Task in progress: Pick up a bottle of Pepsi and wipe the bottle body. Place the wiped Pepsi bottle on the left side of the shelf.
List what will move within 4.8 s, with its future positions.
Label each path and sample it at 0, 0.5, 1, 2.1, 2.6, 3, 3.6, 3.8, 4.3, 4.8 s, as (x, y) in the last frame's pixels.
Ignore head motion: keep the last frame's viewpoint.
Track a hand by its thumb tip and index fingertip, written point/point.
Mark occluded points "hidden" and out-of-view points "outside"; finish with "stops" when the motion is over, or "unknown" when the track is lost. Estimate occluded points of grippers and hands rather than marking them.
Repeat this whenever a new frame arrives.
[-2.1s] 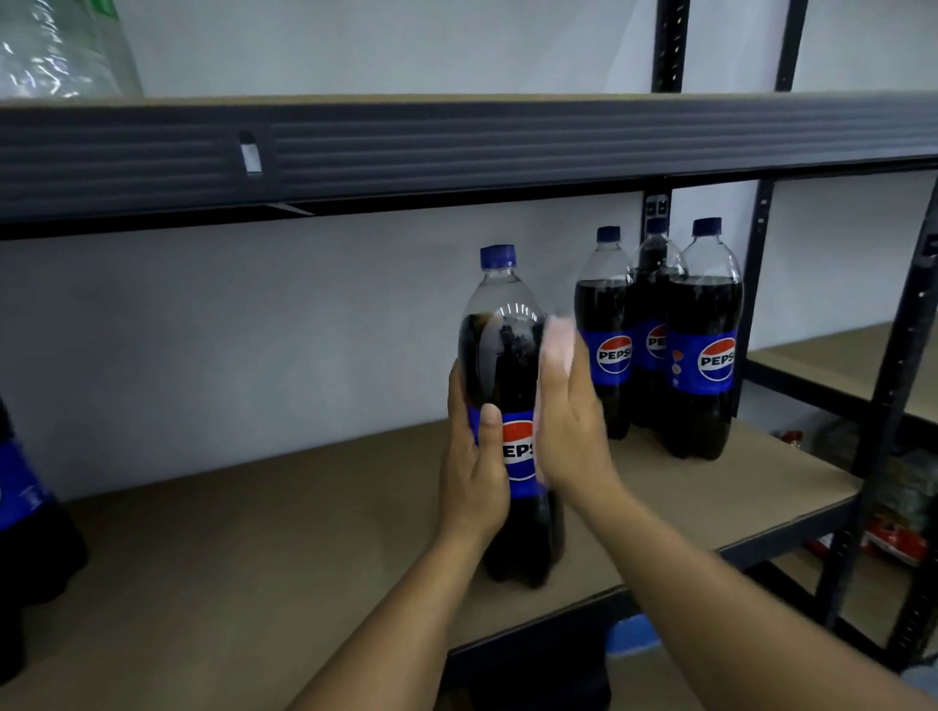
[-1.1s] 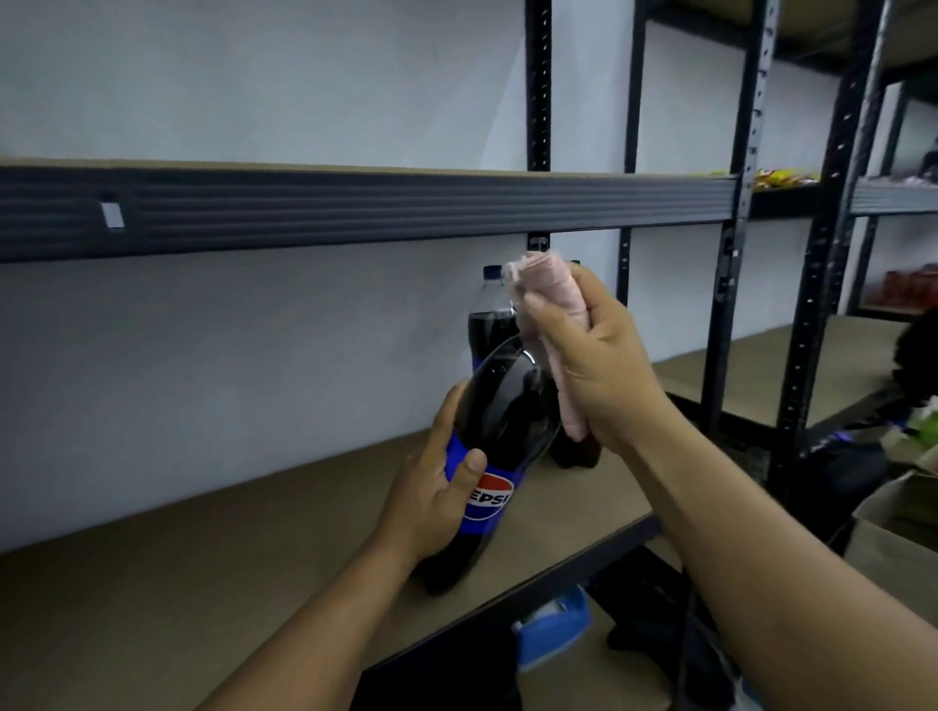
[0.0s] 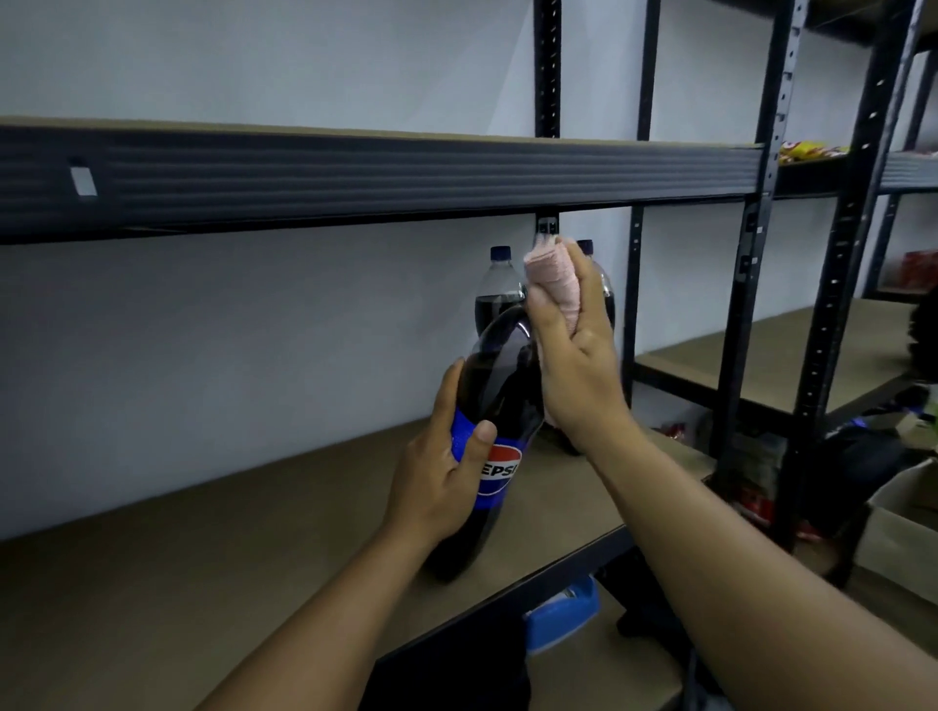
large Pepsi bottle: (495, 428) (411, 428) (395, 431) outside outside outside outside outside outside outside
pink cloth: (554, 284) (469, 476) (518, 508) stops
left hand: (489, 418)/(454, 358) (404, 405)/(372, 362) (419, 461)/(390, 413) outside outside outside outside outside outside (244, 488)/(247, 486)
right hand: (532, 296)/(552, 251) (466, 449)/(461, 422) (436, 469)/(428, 450) outside outside outside outside outside outside (303, 451)/(302, 474)

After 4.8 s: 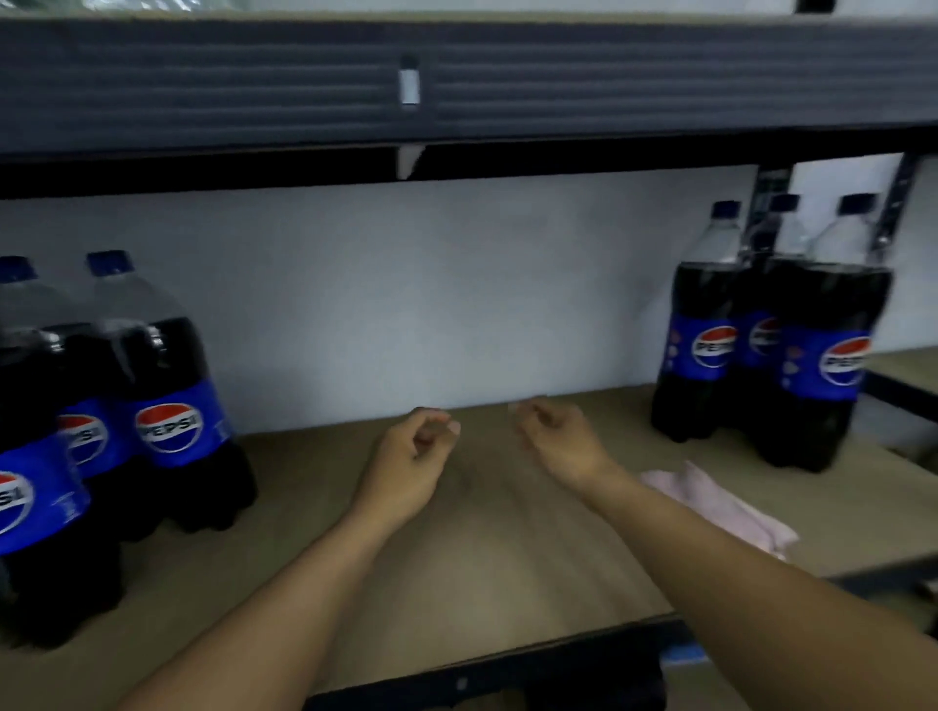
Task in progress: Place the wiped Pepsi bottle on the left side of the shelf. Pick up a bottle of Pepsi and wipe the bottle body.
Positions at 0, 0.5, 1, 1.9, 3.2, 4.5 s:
large Pepsi bottle: (703, 325) (703, 325) (680, 324) (616, 399) (616, 400) (628, 392)
pink cloth: (725, 510) (725, 510) (725, 510) (703, 502) (689, 306) (697, 329)
left hand: (454, 430)/(457, 429) (707, 337)/(678, 321) (687, 345)/(660, 315) (622, 425)/(601, 389) (615, 419)/(594, 371) (645, 368)/(587, 331)
right hand: (509, 406)/(507, 428) (752, 364)/(765, 348) (709, 372)/(711, 358) (688, 514)/(712, 472) (685, 303)/(693, 269) (698, 331)/(699, 296)

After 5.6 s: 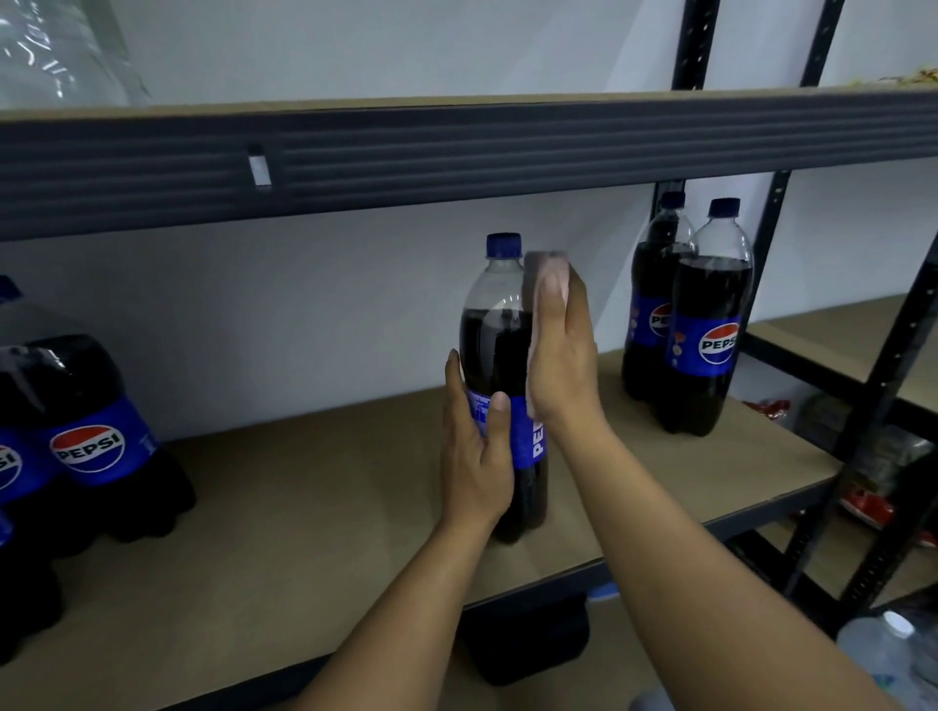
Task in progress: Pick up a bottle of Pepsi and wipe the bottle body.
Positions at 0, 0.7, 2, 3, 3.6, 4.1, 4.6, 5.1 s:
pink cloth: (544, 301) (532, 278) (535, 332) (533, 439) (536, 436) (537, 361) (531, 282) (541, 295)
left hand: (506, 391)/(458, 347) (489, 381)/(460, 343) (489, 378)/(453, 336) (479, 384)/(444, 341) (497, 375)/(460, 335) (482, 381)/(454, 339) (484, 383)/(452, 341) (498, 381)/(453, 337)
right hand: (556, 274)/(547, 258) (534, 259)/(528, 239) (520, 329)/(544, 289) (536, 422)/(532, 386) (534, 410)/(522, 383) (531, 356)/(538, 321) (534, 271)/(538, 242) (548, 267)/(543, 246)

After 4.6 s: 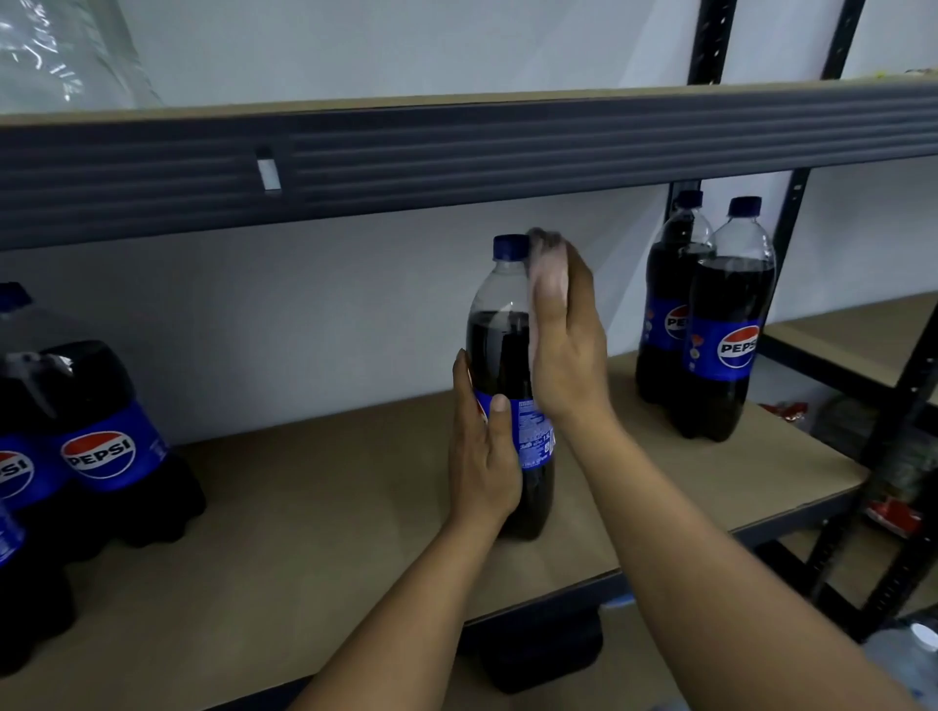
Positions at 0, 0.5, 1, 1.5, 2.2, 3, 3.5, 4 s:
large Pepsi bottle: (510, 390) (513, 391) (515, 395) (516, 392) (517, 391) (517, 391) (517, 391) (599, 396)
pink cloth: (545, 286) (555, 299) (562, 383) (555, 442) (556, 457) (560, 390) (551, 438) (684, 278)
left hand: (497, 390)/(464, 347) (512, 388)/(464, 343) (528, 389)/(480, 342) (504, 388)/(473, 344) (513, 389)/(477, 343) (503, 389)/(470, 348) (517, 380)/(477, 337) (595, 406)/(563, 339)
right hand: (549, 276)/(552, 245) (563, 270)/(557, 249) (561, 341)/(546, 328) (550, 410)/(533, 389) (558, 425)/(529, 405) (563, 358)/(553, 339) (542, 417)/(555, 381) (667, 259)/(683, 223)

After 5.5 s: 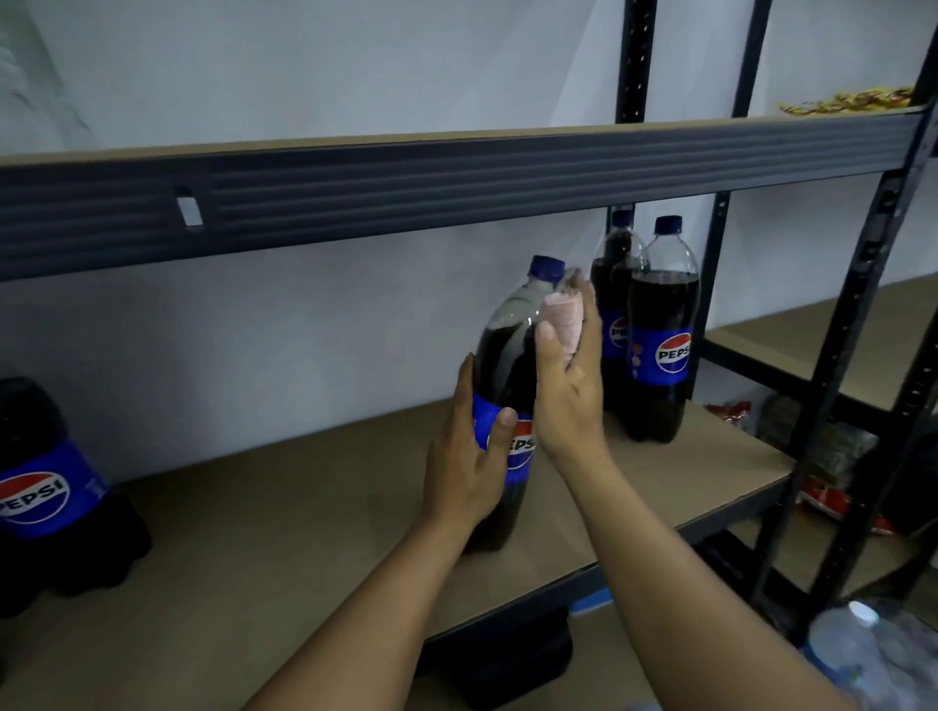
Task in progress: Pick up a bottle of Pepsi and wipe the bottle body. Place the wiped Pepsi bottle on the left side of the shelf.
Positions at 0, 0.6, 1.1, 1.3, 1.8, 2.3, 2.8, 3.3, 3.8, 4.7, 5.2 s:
large Pepsi bottle: (513, 403) (454, 404) (457, 406) (439, 418) (206, 478) outside outside outside outside outside hidden
pink cloth: (563, 323) (511, 439) (548, 486) stops
left hand: (512, 407)/(473, 350) (445, 405)/(410, 363) (468, 464)/(430, 408) (449, 481)/(409, 421) (249, 546)/(215, 487) outside (13, 653)/outside outside outside (290, 521)/(289, 530) (630, 406)/(612, 388)
right hand: (542, 324)/(576, 279) (511, 437)/(515, 406) (489, 468)/(490, 443) (459, 485)/(470, 448) (266, 549)/(301, 487) (39, 643)/(76, 552) (48, 642)/(83, 553) (46, 652)/(87, 561) (39, 650)/(86, 558) (321, 495)/(330, 487) (684, 384)/(684, 386)

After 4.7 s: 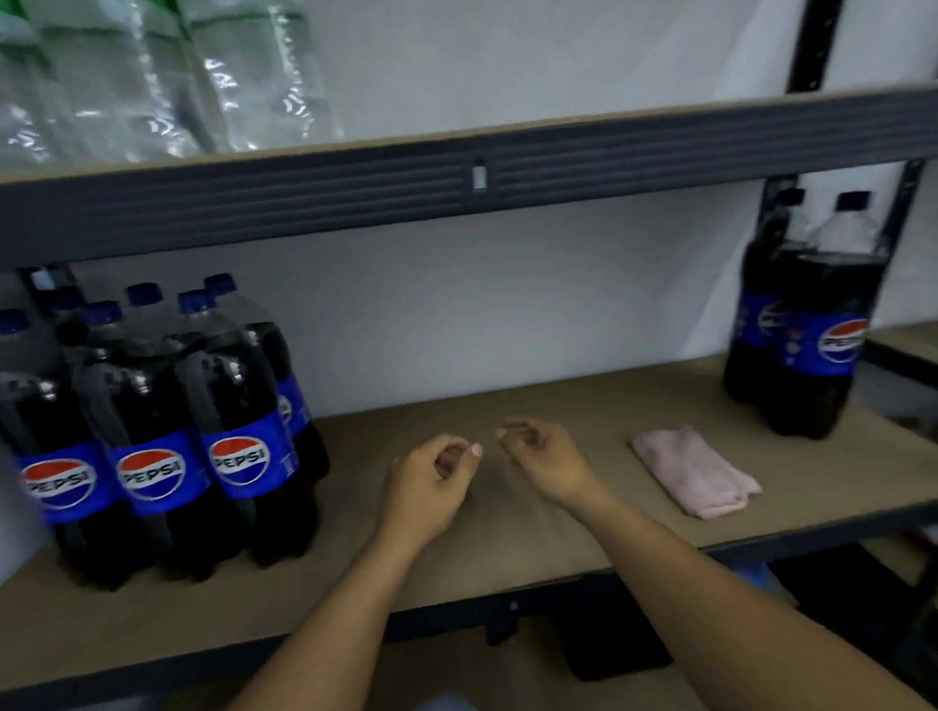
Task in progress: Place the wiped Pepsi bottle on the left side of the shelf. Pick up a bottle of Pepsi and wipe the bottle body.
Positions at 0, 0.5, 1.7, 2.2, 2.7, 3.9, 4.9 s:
large Pepsi bottle: (830, 320) (830, 320) (794, 342) (670, 378) (652, 368) (674, 367) (669, 367)
pink cloth: (695, 471) (695, 471) (695, 471) (695, 471) (692, 450) (711, 370) (699, 431)
left hand: (479, 448)/(476, 457) (816, 390)/(791, 372) (803, 400)/(770, 295) (676, 397)/(659, 310) (673, 346)/(640, 319) (683, 342)/(643, 318) (674, 349)/(635, 319)
right hand: (498, 434)/(501, 431) (890, 373)/(887, 377) (816, 395)/(840, 292) (718, 368)/(716, 330) (694, 472)/(695, 459) (725, 352)/(712, 329) (717, 406)/(699, 385)

